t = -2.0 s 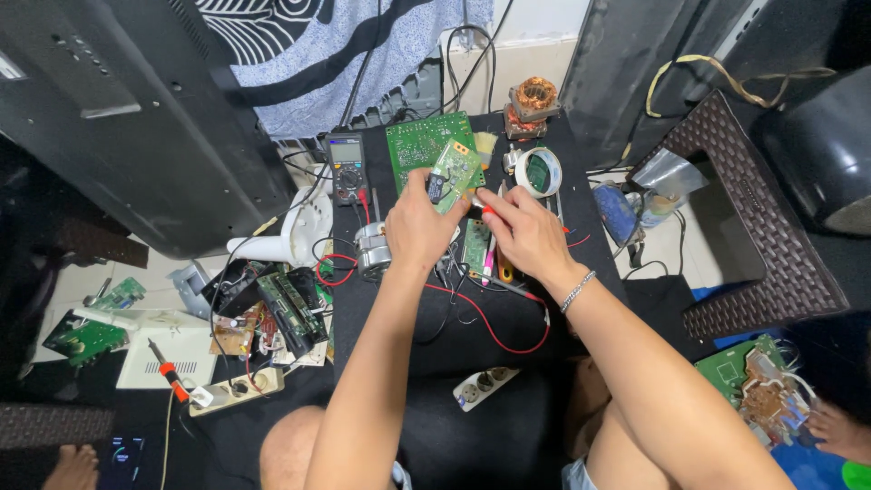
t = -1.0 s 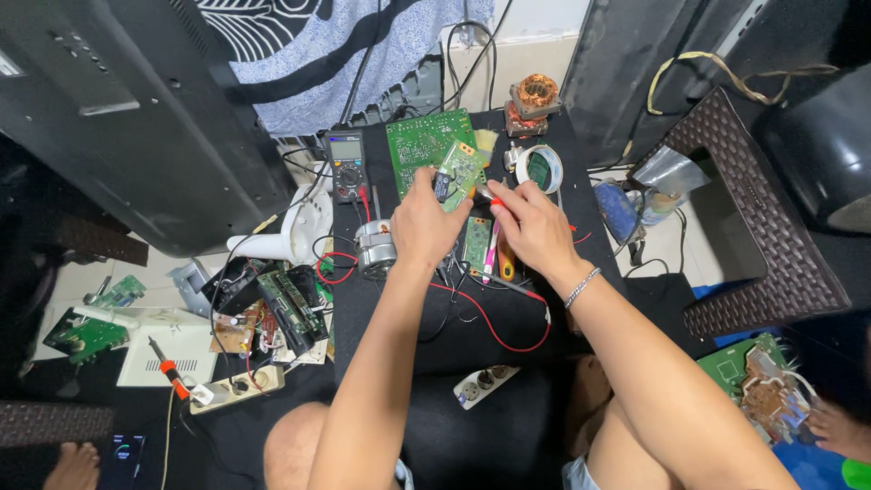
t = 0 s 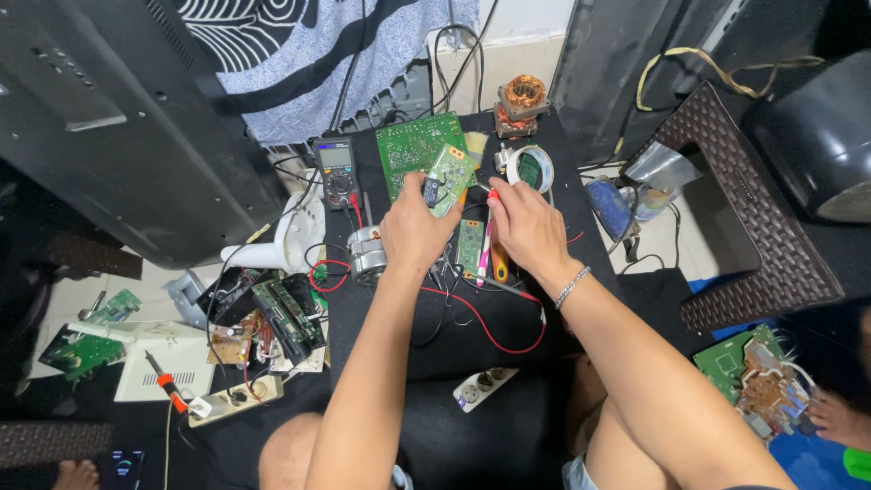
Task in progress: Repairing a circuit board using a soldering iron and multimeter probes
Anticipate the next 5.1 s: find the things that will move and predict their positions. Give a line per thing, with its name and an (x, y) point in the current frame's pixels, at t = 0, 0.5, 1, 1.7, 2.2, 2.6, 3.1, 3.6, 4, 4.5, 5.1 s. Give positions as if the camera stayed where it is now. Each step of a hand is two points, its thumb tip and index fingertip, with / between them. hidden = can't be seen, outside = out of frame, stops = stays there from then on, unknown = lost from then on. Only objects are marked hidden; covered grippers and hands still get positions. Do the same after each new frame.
red utility knife: (499, 200) (505, 202) (508, 199) (509, 197) (523, 188) (521, 193) (507, 197) (498, 196) (493, 194) (498, 193) (502, 189)
right hand: (490, 200)/(490, 183) (488, 205)/(489, 183) (494, 200)/(496, 179) (498, 199)/(496, 183) (513, 187)/(515, 166) (517, 194)/(511, 180) (507, 194)/(502, 185) (499, 191)/(500, 181) (493, 198)/(494, 191) (495, 196)/(495, 188) (497, 196)/(496, 184)

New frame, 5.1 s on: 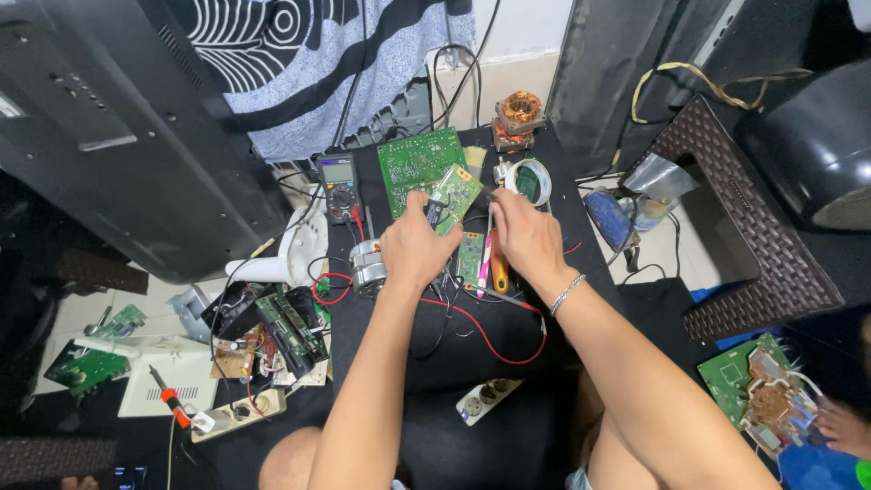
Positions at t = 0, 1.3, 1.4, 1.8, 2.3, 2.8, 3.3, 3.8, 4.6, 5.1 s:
small narrow green circuit board: (453, 197) (449, 198) (449, 198) (447, 200) (430, 183) (473, 231) (465, 234) (465, 234) (463, 233) (455, 221)
red utility knife: (497, 203) (484, 212) (481, 212) (479, 213) (524, 209) (517, 230) (509, 269) stops
left hand: (459, 228)/(426, 205) (454, 229)/(423, 206) (455, 229)/(423, 206) (454, 231)/(420, 207) (441, 214)/(408, 190) (464, 253)/(460, 215) (453, 257)/(446, 205) (423, 261)/(430, 224) (421, 252)/(429, 225) (455, 252)/(456, 251)
right hand: (494, 209)/(494, 197) (488, 220)/(485, 209) (484, 223)/(482, 212) (484, 221)/(482, 211) (526, 194)/(529, 188) (526, 224)/(525, 199) (484, 251)/(483, 253) (455, 278)/(445, 262) (476, 253)/(483, 256) (488, 244)/(482, 245)

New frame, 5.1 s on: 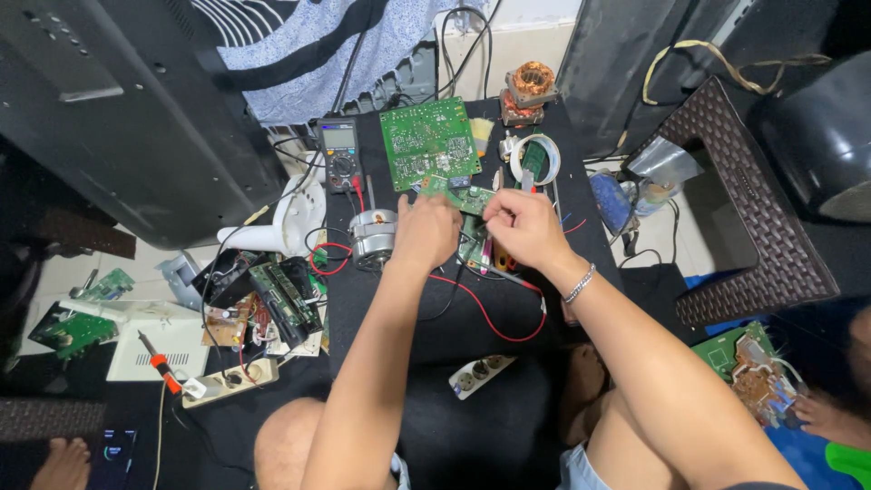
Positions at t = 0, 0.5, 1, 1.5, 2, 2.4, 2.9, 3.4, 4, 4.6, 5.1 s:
small narrow green circuit board: (459, 196) (461, 195) (461, 195) (466, 196) (476, 204) (465, 216) (478, 215) (480, 214) (483, 212) (480, 204) (484, 200)
thin solder wire: (482, 222) (549, 169) hidden hidden hidden hidden hidden (495, 187) hidden hidden hidden
left hand: (458, 227)/(459, 227) (455, 230)/(452, 232) (444, 228)/(423, 197) (438, 227)/(421, 200) (427, 221)/(421, 200) (424, 224)/(416, 197) (446, 207)/(432, 178) (503, 198)/(504, 194) (475, 233)/(459, 212) (464, 223)/(459, 207) (454, 217)/(459, 207)
right hand: (493, 220)/(487, 221) (549, 171)/(546, 160) (526, 150)/(522, 154) (490, 220)/(490, 191) (501, 223)/(493, 184) (496, 232)/(483, 201) (496, 180)/(500, 189) (502, 164)/(479, 154) (495, 260)/(497, 256) (498, 260)/(500, 241) (643, 397)/(638, 444)

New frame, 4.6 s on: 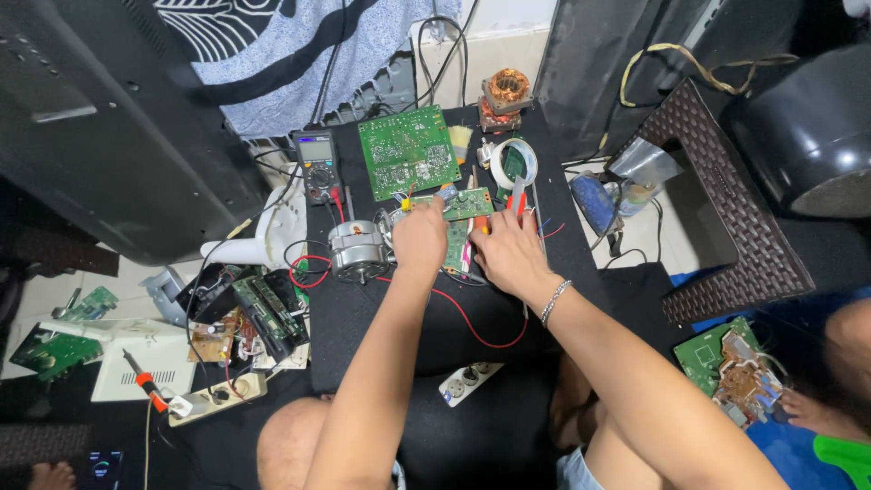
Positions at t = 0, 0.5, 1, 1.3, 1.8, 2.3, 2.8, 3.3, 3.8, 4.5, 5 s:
orange soldering iron: hidden hidden (578, 249) (578, 249) (560, 257) (628, 220) (536, 150) (475, 176) (493, 168) (517, 146) (499, 162)
thin solder wire: hidden hidden hidden hidden (450, 221) (432, 202) (482, 196) (458, 194) (456, 191) (478, 178) (472, 186)
left hand: (444, 225)/(437, 209) (432, 219)/(438, 209) (451, 207)/(439, 209) (455, 214)/(449, 211) (455, 222)/(453, 220) (445, 198)/(447, 196) (474, 200)/(493, 198) (451, 197)/(460, 194) (447, 190)/(448, 188) (461, 184)/(469, 182) (460, 188)/(467, 189)
right hand: (478, 261)/(479, 242) (613, 391)/(609, 437) unknown

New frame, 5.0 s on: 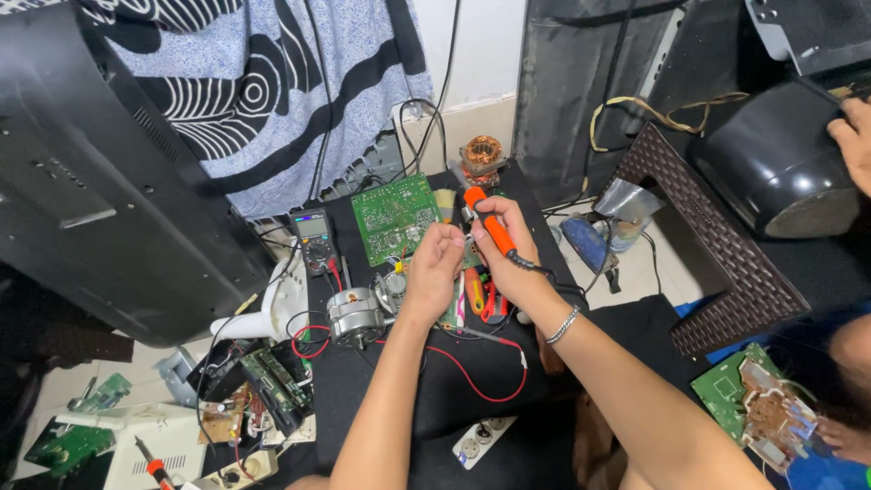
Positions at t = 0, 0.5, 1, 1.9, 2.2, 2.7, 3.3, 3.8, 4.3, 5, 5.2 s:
orange soldering iron: (485, 215) (477, 219) (495, 212) (513, 290) (514, 301) stops
thin solder wire: (467, 237) (459, 237) (452, 247) hidden hidden hidden hidden hidden hidden hidden hidden
left hand: (457, 240)/(463, 240) (450, 242)/(454, 240) (449, 252)/(446, 259) (455, 265)/(449, 272) stops
right hand: (481, 230)/(481, 210) (467, 240)/(474, 211) (490, 226)/(495, 210) (529, 290)/(518, 275) (525, 307)/(513, 290) (517, 313)/(508, 297) stops

